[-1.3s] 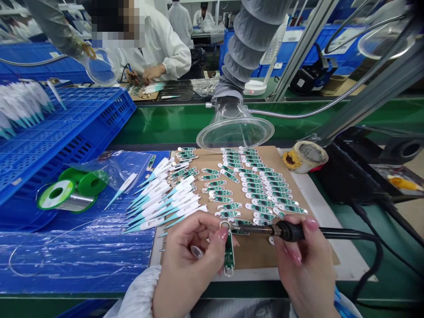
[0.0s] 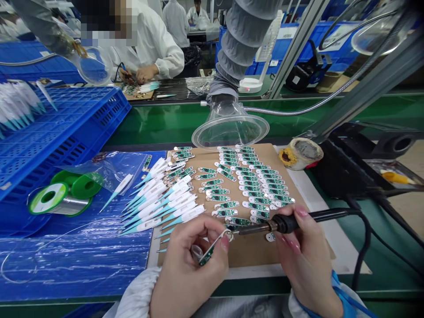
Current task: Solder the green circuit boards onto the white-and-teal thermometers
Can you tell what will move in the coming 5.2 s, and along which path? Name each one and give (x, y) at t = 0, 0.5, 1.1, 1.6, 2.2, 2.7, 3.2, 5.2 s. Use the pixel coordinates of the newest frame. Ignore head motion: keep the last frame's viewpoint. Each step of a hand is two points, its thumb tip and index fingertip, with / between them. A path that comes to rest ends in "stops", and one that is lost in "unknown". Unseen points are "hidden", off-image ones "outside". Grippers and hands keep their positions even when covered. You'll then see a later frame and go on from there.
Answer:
black soldering iron: (293, 222) (283, 234) (299, 224) (302, 231) (298, 229) (324, 224) (316, 224) hidden
green circuit board: (214, 246) (244, 235) (248, 230) (230, 200) (236, 205) (159, 156) (145, 165) (145, 165)
white-and-teal thermometer: (197, 253) (207, 252) (203, 243) (200, 237) (201, 246) hidden hidden (126, 188)
left hand: (225, 240)/(227, 247) (235, 231)/(246, 233) (228, 240)/(238, 242) (221, 218)/(226, 233) (225, 228)/(236, 249) (149, 171)/(152, 179) (141, 159)/(138, 158) (147, 146)/(145, 143)
right hand: (298, 202)/(279, 212) (257, 240)/(266, 225) (268, 224)/(286, 207) (315, 215)/(293, 218) (302, 213)/(285, 218) (332, 210)/(313, 215) (320, 213)/(302, 213) unknown

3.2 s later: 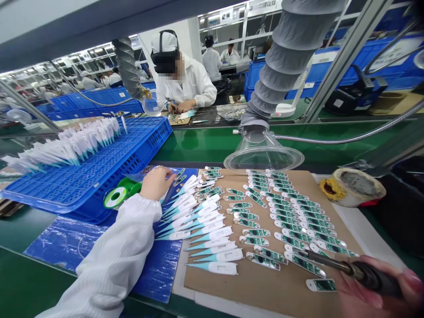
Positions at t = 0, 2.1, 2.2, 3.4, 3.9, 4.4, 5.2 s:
black soldering iron: (378, 280) hidden hidden hidden hidden (321, 269) (309, 286)
green circuit board: hidden hidden hidden hidden hidden (278, 259) (266, 268)
white-and-teal thermometer: hidden hidden hidden hidden hidden (251, 259) (227, 262)
small thin white strip: hidden (187, 165) (192, 159) (209, 156) hidden hidden hidden
left hand: (179, 174)/(176, 173) (184, 163)/(182, 160) (190, 160)/(188, 159) (216, 156)/(217, 155) (234, 185)/(232, 185) (247, 239)/(251, 217) (251, 260)/(258, 268)

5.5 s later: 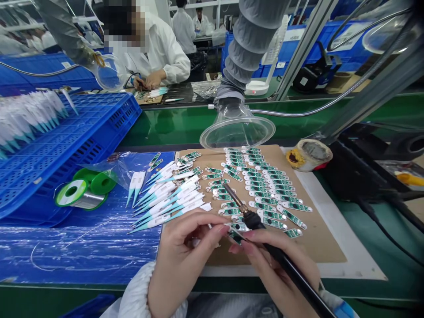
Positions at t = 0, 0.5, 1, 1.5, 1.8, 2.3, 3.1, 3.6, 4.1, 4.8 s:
black soldering iron: (268, 242) (268, 241) (267, 241) (267, 241) (266, 240) (265, 239) (266, 235) (266, 237) (281, 236) (274, 234)
green circuit board: (237, 236) (237, 235) (236, 234) (236, 233) (234, 231) (234, 230) (236, 229) (236, 228) (235, 235) (235, 246)
white-and-teal thermometer: (195, 241) (199, 241) (199, 238) (199, 239) (199, 236) (200, 234) (202, 233) (204, 235) (204, 245) (204, 257)
left hand: (224, 226)/(230, 227) (222, 228)/(232, 225) (223, 223)/(233, 224) (224, 223)/(233, 224) (224, 220)/(233, 222) (225, 220)/(232, 223) (223, 218)/(233, 220) (226, 220)/(237, 219) unknown
right hand: (248, 245)/(250, 241) (250, 242)/(251, 240) (248, 243)/(248, 241) (246, 243)/(247, 237) (246, 241)/(246, 237) (246, 242)/(247, 238) (248, 234)/(249, 234) (247, 234)/(247, 232) (252, 242)/(263, 231) (246, 234)/(253, 226)

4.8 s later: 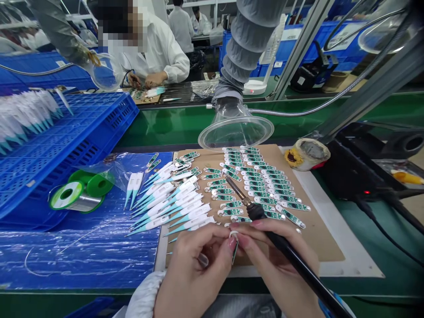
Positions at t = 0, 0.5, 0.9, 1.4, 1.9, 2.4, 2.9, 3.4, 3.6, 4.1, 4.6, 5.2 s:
black soldering iron: (273, 235) (300, 231) (290, 230) (296, 229) (297, 226) (298, 221) (293, 231) (294, 222) (296, 219) (307, 211) (303, 230) (296, 227)
green circuit board: (234, 247) (219, 244) (222, 247) (223, 252) (211, 250) (215, 251) (245, 234) (247, 226) (247, 224) (233, 214) (233, 197) (239, 205)
white-and-teal thermometer: (203, 260) (193, 248) (194, 251) (195, 256) (197, 253) (198, 255) (206, 254) (201, 246) (199, 244) (196, 238) (201, 231) (204, 238)
left hand: (233, 236)/(239, 246) (222, 221)/(219, 238) (224, 222)/(224, 238) (228, 228)/(225, 245) (220, 237)/(225, 247) (226, 238)/(234, 248) (236, 230)/(248, 231) (222, 233)/(234, 224) (222, 234)/(233, 228) (222, 225)/(224, 237) (223, 214)/(228, 231) (229, 222)/(233, 243)
right hand: (245, 235)/(252, 227) (313, 213)/(291, 218) (296, 213)/(278, 217) (300, 210)/(288, 220) (299, 206)/(284, 216) (305, 200)/(288, 211) (261, 238)/(275, 229) (258, 229)/(275, 211) (258, 227)/(275, 207) (290, 211)/(293, 194) (314, 215)/(296, 220) (301, 212)/(292, 218)

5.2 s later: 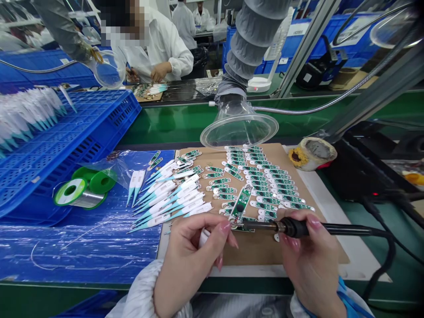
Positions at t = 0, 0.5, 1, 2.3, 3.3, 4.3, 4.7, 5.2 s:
black soldering iron: (299, 228) (320, 224) (318, 221) (278, 228) (279, 231) (277, 233) (283, 234) (290, 236)
green circuit board: (240, 205) (158, 141) hidden (155, 157) stops
white-and-teal thermometer: (205, 238) hidden hidden (135, 176) stops
green circuit board: hidden hidden hidden (246, 224) (241, 223) (246, 223) (245, 220) (243, 246)
white-and-teal thermometer: hidden hidden hidden (227, 210) (209, 228) (206, 225) (206, 226) (209, 247)
left hand: (230, 221)/(235, 243) (149, 148)/(150, 153) (175, 158)/(173, 153) (252, 262)/(258, 243) (235, 216)/(240, 216) (229, 213)/(234, 217) (221, 210)/(228, 208) (237, 234)/(243, 225)
right hand: (306, 213)/(295, 219) (324, 210)/(318, 216) (321, 208)/(307, 213) (257, 231)/(263, 218) (247, 236)/(256, 220) (251, 229)/(256, 226) (258, 232)/(266, 226) (255, 238)/(270, 229)

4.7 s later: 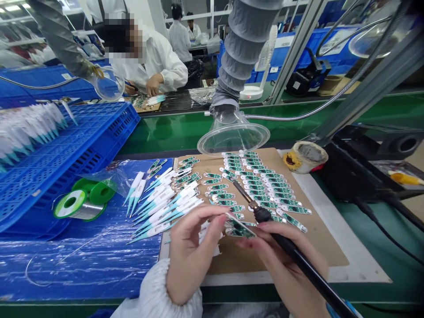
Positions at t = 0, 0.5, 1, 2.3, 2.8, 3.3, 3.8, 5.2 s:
black soldering iron: (278, 237) (284, 238) (280, 229) (298, 232) (311, 228) (299, 225) (308, 208) (302, 227)
green circuit board: (241, 224) (240, 250) (240, 250) (233, 252) (230, 237) (218, 250) (234, 236) (234, 201)
white-and-teal thermometer: (203, 232) (207, 253) (210, 258) (200, 254) (199, 251) (202, 253) (203, 249) (206, 238)
left hand: (218, 216)/(224, 214) (234, 238)/(239, 229) (240, 238)/(248, 244) (235, 229)/(232, 241) (233, 235)/(234, 244) (229, 240)/(235, 241) (235, 233)/(244, 238) (225, 218)/(236, 221)
right hand: (255, 236)/(262, 229) (251, 242)/(265, 233) (247, 234)/(261, 224) (305, 212)/(289, 220) (316, 209)/(305, 220) (301, 207)/(288, 217) (329, 205)/(303, 202) (310, 213)/(291, 214)

